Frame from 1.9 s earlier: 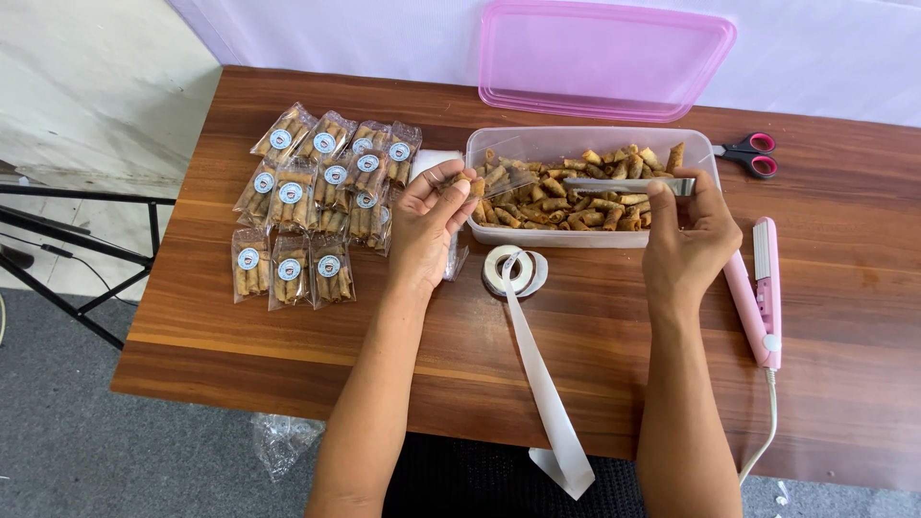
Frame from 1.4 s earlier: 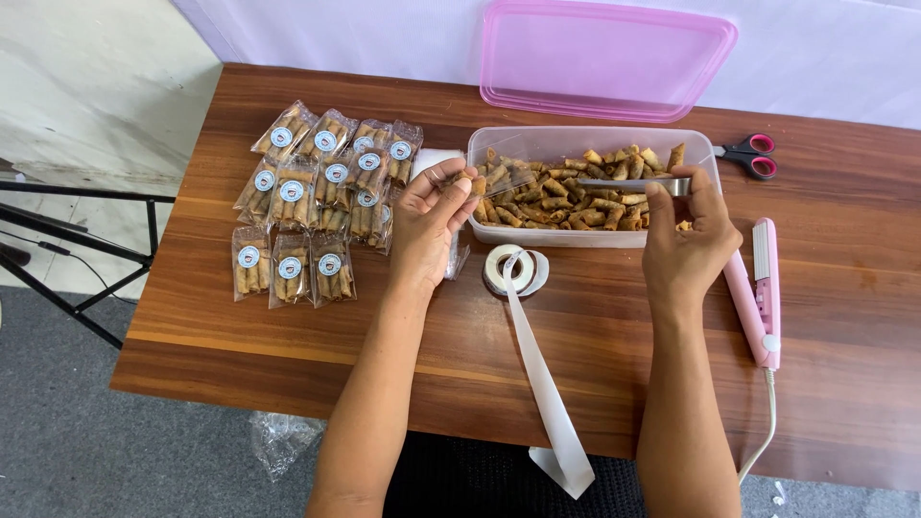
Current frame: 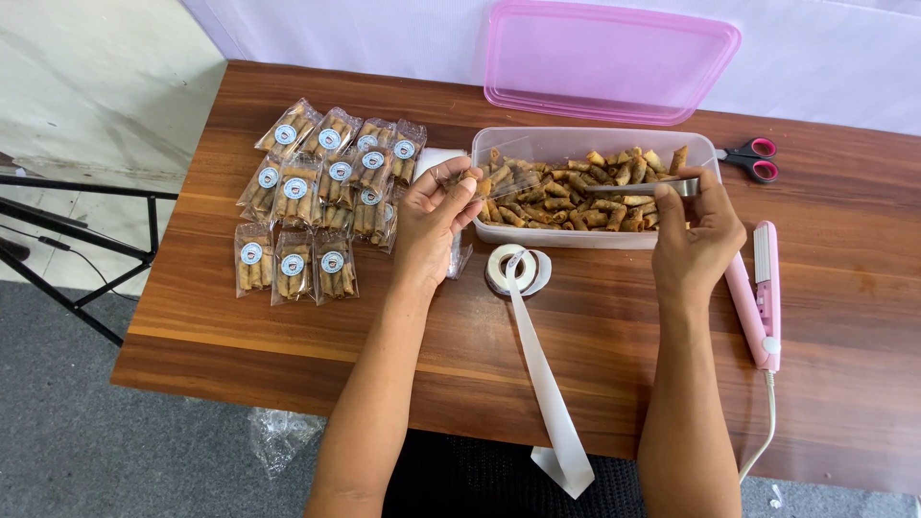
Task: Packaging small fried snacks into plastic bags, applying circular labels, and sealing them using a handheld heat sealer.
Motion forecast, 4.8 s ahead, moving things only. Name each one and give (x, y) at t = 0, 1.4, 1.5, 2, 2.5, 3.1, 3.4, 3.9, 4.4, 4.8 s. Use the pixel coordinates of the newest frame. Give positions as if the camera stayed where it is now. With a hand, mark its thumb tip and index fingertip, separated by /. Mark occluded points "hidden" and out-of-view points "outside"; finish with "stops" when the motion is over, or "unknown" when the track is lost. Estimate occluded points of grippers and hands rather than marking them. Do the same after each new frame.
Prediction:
metal tongs: (642, 189) (597, 197) (596, 197) (589, 198) (588, 197) (585, 195) (587, 194) (612, 191) (611, 210) (621, 191)
small clear plastic snack bag: (492, 173) (497, 199) (496, 199) (500, 200) (511, 204) (512, 204) (511, 204) (468, 174) (479, 180) (483, 180)
small fried snack roll: hidden (510, 193) (509, 195) (504, 193) (503, 194) (493, 190) (492, 191) (447, 168) (452, 171) (456, 173)
left hand: (472, 185)/(468, 165) (488, 194)/(480, 166) (487, 195)/(481, 168) (487, 193)/(486, 159) (508, 211)/(502, 175) (511, 206)/(502, 172) (513, 209)/(502, 175) (461, 180)/(454, 160) (465, 179)/(464, 163) (467, 180)/(464, 163)
right hand: (660, 182)/(669, 180) (641, 190)/(647, 179) (640, 190)/(645, 180) (632, 192)/(635, 180) (634, 192)/(637, 181) (633, 194)/(641, 181) (634, 194)/(641, 180) (637, 188)/(655, 173) (597, 213)/(611, 192) (652, 187)/(664, 171)

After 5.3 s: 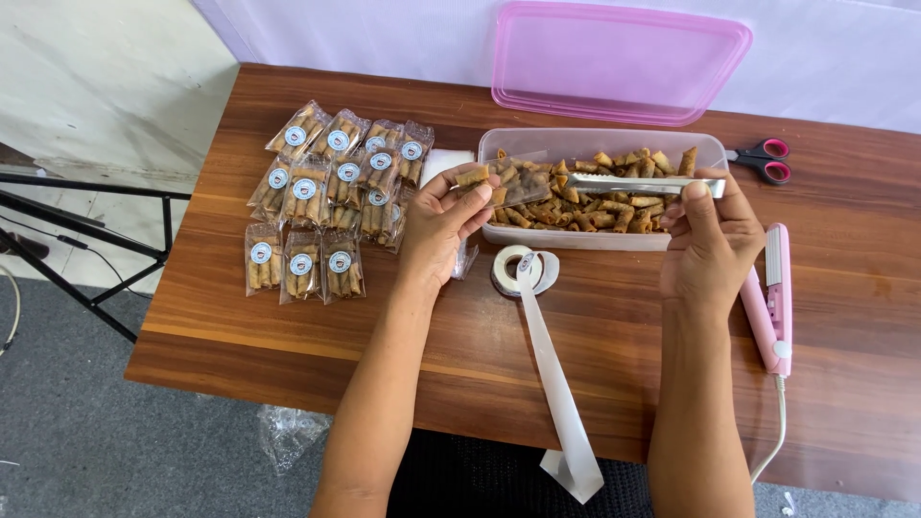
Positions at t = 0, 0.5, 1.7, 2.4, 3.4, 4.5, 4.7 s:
metal tongs: (643, 184) (638, 186) (613, 190) (606, 208) (593, 196) (620, 195) (612, 201)
small clear plastic snack bag: (502, 181) (512, 188) (509, 188) (510, 201) (504, 185) stops
small fried snack roll: (472, 176) (482, 180) stops
small fried snack roll: (561, 174) (556, 183) (523, 184) (514, 211) (507, 183) (522, 192) (506, 205)
left hand: (487, 192)/(479, 170) (496, 202)/(490, 173) (502, 199)/(491, 167) (496, 210)/(494, 173) (504, 203)/(488, 162) (492, 205)/(489, 166) (491, 208)/(491, 167)
right hand: (693, 182)/(699, 173) (686, 183)/(690, 172) (659, 193)/(669, 180) (648, 201)/(654, 190) (635, 200)/(648, 191) (667, 190)/(672, 185) (663, 193)/(669, 182)

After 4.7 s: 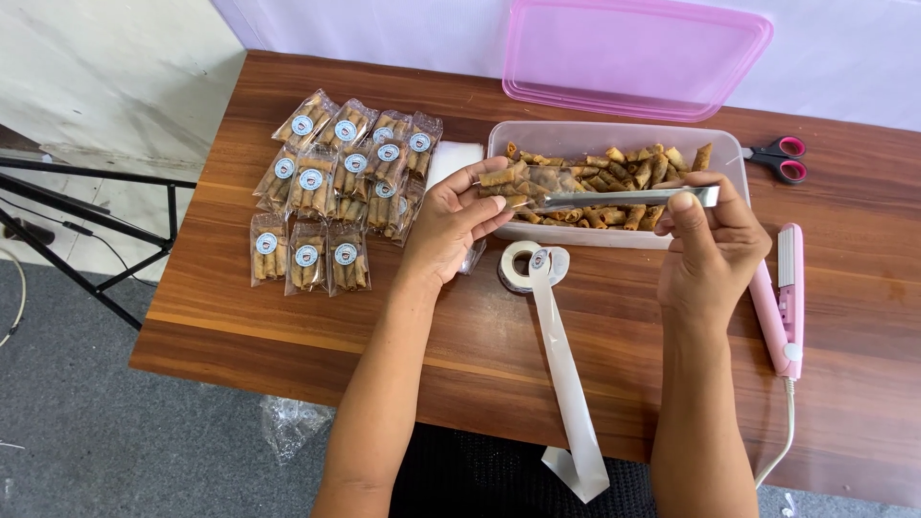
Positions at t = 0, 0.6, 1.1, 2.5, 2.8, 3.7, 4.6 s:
metal tongs: (627, 199) (599, 204) (634, 193) (615, 189) (626, 196) (619, 202) (612, 199)
right hand: (681, 191)/(687, 180) (639, 201)/(653, 185) (682, 191)/(688, 179) (659, 196)/(675, 184) (667, 196)/(678, 192) (661, 199)/(673, 192) (651, 205)/(673, 191)

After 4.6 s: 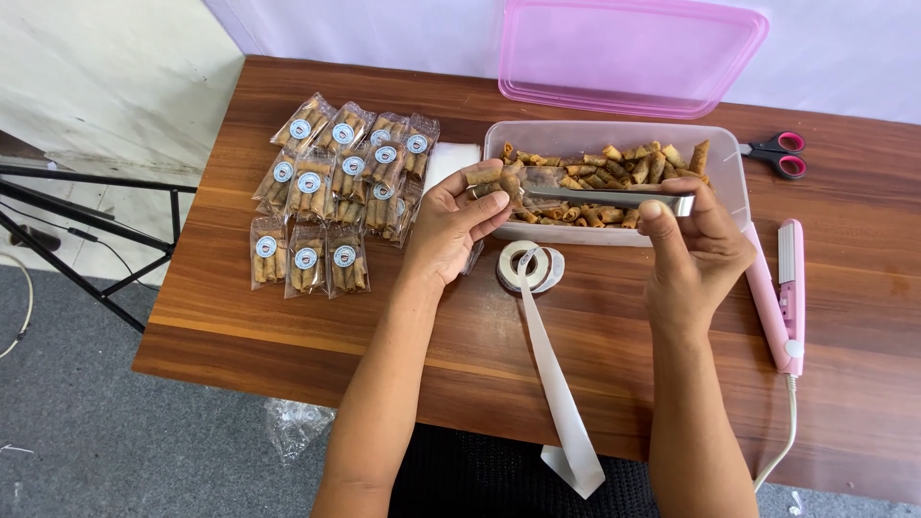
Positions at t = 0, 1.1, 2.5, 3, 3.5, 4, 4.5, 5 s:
metal tongs: (607, 197) (617, 188) (633, 192) (640, 191) (633, 193) (633, 192) (656, 189) (636, 193)
right hand: (646, 203)/(667, 189) (631, 186)/(651, 169) (681, 182)/(683, 174) (689, 181)/(696, 168) (680, 183)/(684, 175) (681, 186)/(689, 175) (710, 187)/(719, 174) (683, 188)/(694, 174)

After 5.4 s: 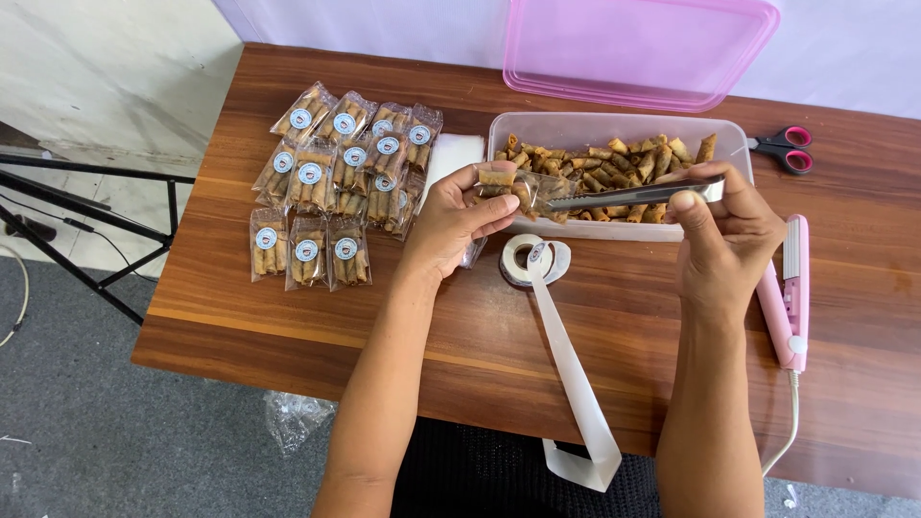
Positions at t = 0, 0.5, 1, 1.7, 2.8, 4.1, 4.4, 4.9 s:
metal tongs: (635, 197) (639, 185) (616, 189) (603, 199) (636, 182) (608, 186) (604, 188) (596, 190)
small clear plastic snack bag: (522, 189) (521, 186) (520, 182) (504, 181) (507, 172) stops
small fried snack roll: (550, 210) (551, 195) (541, 188) hidden hidden hidden hidden hidden
left hand: (515, 204)/(512, 168) (517, 210)/(509, 158) (525, 209)/(493, 138) (519, 198)/(488, 136) stops
right hand: (677, 191)/(692, 171) (690, 179)/(692, 175) (657, 194)/(666, 193) (639, 210)/(658, 199) (681, 190)/(715, 168) (649, 193)/(663, 184) (644, 194)/(657, 189) (632, 198)/(654, 187)

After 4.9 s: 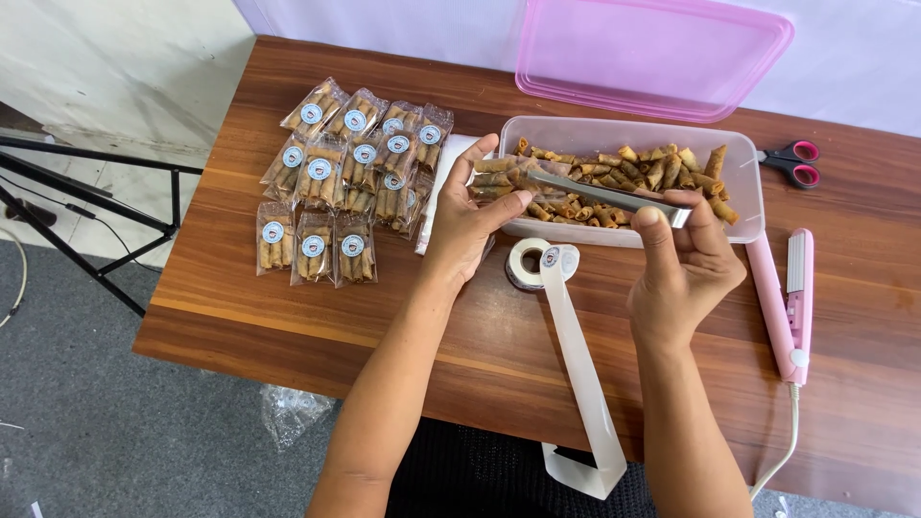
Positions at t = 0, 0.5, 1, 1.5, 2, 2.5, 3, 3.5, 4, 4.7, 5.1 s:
metal tongs: (607, 196) (642, 192) (628, 200) (617, 205) (687, 182) (610, 199) hidden hidden hidden hidden hidden
small clear plastic snack bag: (514, 176) (512, 175) (515, 175) (515, 177) (509, 172) (515, 168) (552, 188) (574, 202) (568, 209) (571, 219) (565, 211)
small fried snack roll: hidden hidden (535, 174) (530, 176) (526, 174) (533, 171) (575, 187) (592, 195) (581, 210) (588, 224) (580, 216)
left hand: (529, 198)/(494, 138) (520, 196)/(494, 140) (524, 198)/(499, 142) (527, 200)/(509, 157) (508, 190)/(495, 156) (504, 178)/(504, 154) (548, 200)/(545, 178) (582, 228)/(572, 187) (579, 235)/(569, 195) (578, 244)/(572, 213) (566, 226)/(561, 205)
right hand: (644, 206)/(665, 195) (686, 200)/(700, 196) (659, 204)/(677, 206) (654, 208)/(669, 207) (745, 196)/(751, 191) (613, 210)/(638, 195) (582, 205)/(591, 189) (621, 198)/(620, 194) (594, 207)/(605, 204) (603, 210)/(604, 214) (601, 211)/(599, 215)

